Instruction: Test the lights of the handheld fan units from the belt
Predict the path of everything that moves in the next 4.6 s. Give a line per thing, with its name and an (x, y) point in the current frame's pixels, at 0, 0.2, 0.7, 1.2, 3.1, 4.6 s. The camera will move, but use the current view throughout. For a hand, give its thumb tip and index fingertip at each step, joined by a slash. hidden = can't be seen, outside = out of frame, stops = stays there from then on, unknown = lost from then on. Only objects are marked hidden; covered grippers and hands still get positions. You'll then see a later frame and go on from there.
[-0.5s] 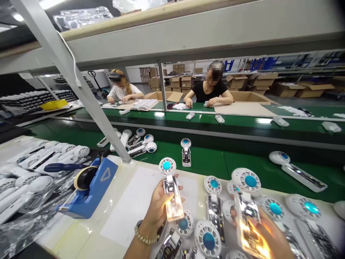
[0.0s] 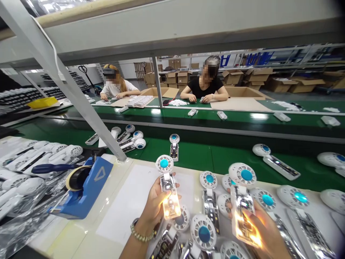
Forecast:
white handheld fan with blue hub: (169, 187) (168, 187) (169, 187) (170, 187) (163, 184) (143, 170)
white handheld fan with blue hub: (245, 205) (244, 203) (242, 204) (241, 203) (277, 203) (177, 152)
left hand: (173, 190)/(171, 175) (174, 190)/(172, 176) (174, 191)/(172, 176) (176, 194)/(172, 175) (163, 161)/(173, 171) unknown
right hand: (244, 204)/(236, 195) (241, 203)/(235, 191) (240, 204)/(235, 191) (241, 207)/(237, 190) (262, 163)/(243, 174) unknown

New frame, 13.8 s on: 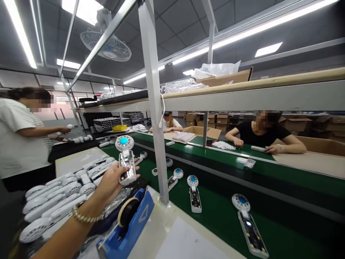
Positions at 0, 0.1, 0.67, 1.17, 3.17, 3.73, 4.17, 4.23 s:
white handheld fan with blue hub: (126, 160) (129, 171) (189, 185) (194, 179) hidden hidden hidden hidden
white handheld fan with blue hub: (194, 194) (194, 194) (194, 194) (194, 194) outside outside outside outside
left hand: (130, 167)/(132, 160) (133, 180)/(135, 169) (198, 197)/(193, 184) (199, 180)/(199, 180) outside/(206, 248) outside/(208, 248) outside/(208, 246) outside/(208, 245)

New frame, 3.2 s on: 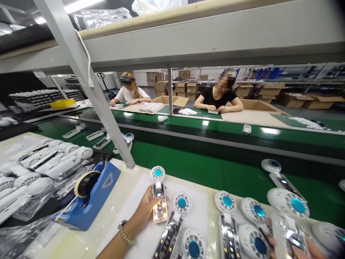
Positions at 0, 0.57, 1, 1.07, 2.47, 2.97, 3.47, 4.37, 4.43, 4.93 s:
white handheld fan with blue hub: (159, 194) (163, 193) (166, 192) (167, 192) (174, 191) (181, 159) (153, 143) stops
white handheld fan with blue hub: hidden hidden (290, 232) (288, 231) (323, 238) (256, 172) (252, 185) stops
white handheld fan with blue hub: (174, 224) (174, 224) (174, 224) (174, 224) (174, 224) (174, 224) (168, 216) (144, 157) (144, 157) (138, 155)
white handheld fan with blue hub: (192, 248) (192, 248) (192, 248) (192, 248) (192, 248) (192, 248) (181, 252) (166, 158) (164, 156) (164, 153)
white handheld fan with blue hub: hidden hidden hidden hidden outside outside outside (178, 155) (178, 152) (180, 150)
left hand: (163, 196)/(162, 187) (164, 197)/(163, 187) (166, 198)/(163, 186) (166, 199)/(163, 185) (162, 195)/(162, 184) (177, 155)/(169, 152) outside/(185, 251) (174, 161)/(167, 155) (173, 157)/(166, 152) (157, 168)/(144, 161)

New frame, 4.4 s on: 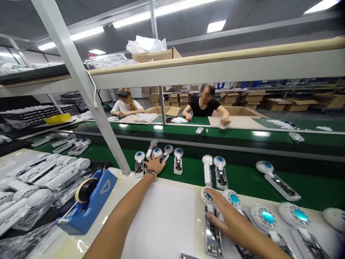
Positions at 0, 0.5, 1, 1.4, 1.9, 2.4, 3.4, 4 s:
white handheld fan with blue hub: (139, 164) (133, 162) (128, 155) (128, 155) hidden hidden hidden hidden
white handheld fan with blue hub: (154, 158) (150, 152) (150, 152) (150, 152) (150, 152) (150, 152) hidden hidden
white handheld fan with blue hub: (165, 154) (161, 149) stops
white handheld fan with blue hub: (178, 160) (178, 160) (178, 160) (170, 154) (168, 171) (182, 196) stops
white handheld fan with blue hub: (220, 172) (220, 172) (220, 172) (220, 172) (194, 167) (256, 209) (253, 208) (250, 207)
left hand: (166, 162)/(159, 158) (152, 173)/(139, 167) (157, 156)/(150, 154) (168, 156)/(168, 156) (163, 173)/(161, 168) (179, 197)/(176, 187) (180, 202)/(177, 190) (181, 205)/(178, 190)
right hand: (210, 215)/(206, 191) (259, 226)/(252, 204) (256, 220)/(248, 204) (226, 168)/(227, 174) (184, 166)/(183, 168) (251, 206)/(244, 197) (252, 211)/(245, 199) (250, 211)/(244, 196)

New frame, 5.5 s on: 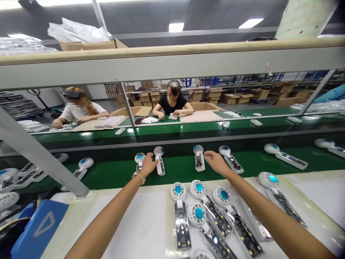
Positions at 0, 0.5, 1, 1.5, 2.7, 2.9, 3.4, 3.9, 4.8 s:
white handheld fan with blue hub: (160, 160) (120, 168) stops
white handheld fan with blue hub: (139, 163) (132, 168) (136, 180) (141, 199) (151, 207) (152, 207) stops
white handheld fan with blue hub: (208, 230) (208, 230) (212, 231) (212, 201) (205, 201) (205, 200) (206, 199) (205, 199) (208, 200)
left hand: (157, 158)/(155, 154) (137, 167)/(134, 167) unknown

